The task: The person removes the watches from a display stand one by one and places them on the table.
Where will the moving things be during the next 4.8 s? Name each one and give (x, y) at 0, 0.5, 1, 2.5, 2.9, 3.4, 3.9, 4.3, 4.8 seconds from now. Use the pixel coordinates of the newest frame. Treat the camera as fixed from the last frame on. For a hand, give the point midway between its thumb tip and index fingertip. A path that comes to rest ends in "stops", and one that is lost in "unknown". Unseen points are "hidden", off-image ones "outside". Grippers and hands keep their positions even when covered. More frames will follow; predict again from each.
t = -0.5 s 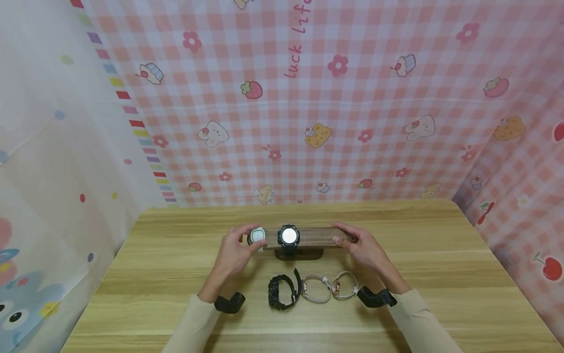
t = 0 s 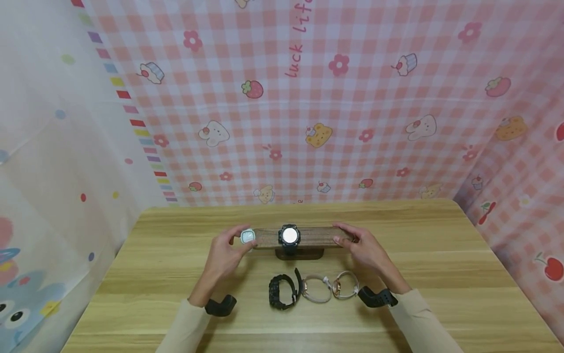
mint green watch: (248, 237) (239, 246) (244, 260) (261, 284) (261, 286) (260, 288) (260, 287) (255, 286) (255, 286)
left hand: (254, 232) (247, 240) (249, 254) (268, 278) (268, 281) (268, 283) (268, 280) (270, 249) (284, 227)

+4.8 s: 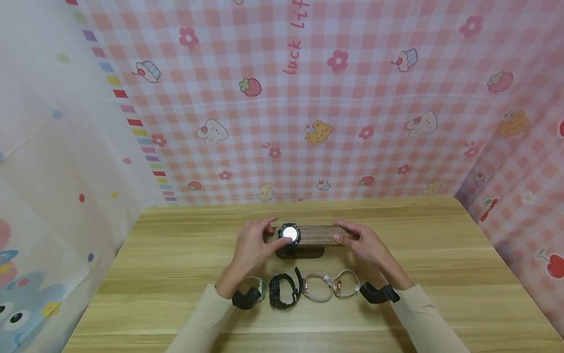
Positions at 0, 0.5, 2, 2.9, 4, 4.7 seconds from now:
black round-faced watch: (289, 234) (289, 234) (279, 234) (258, 234) (226, 246) (218, 261)
left hand: (284, 227) (292, 229) (283, 231) (263, 232) (232, 242) (226, 255)

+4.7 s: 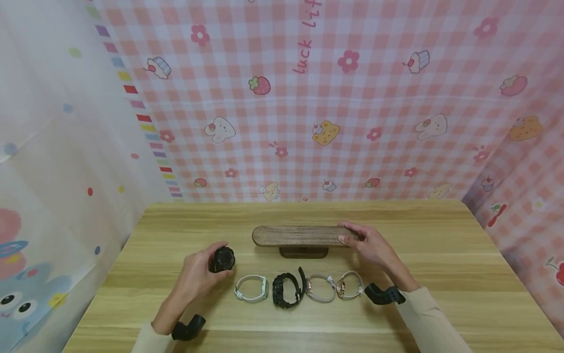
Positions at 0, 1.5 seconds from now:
black round-faced watch: (223, 259) (221, 284)
left hand: (231, 253) (231, 279)

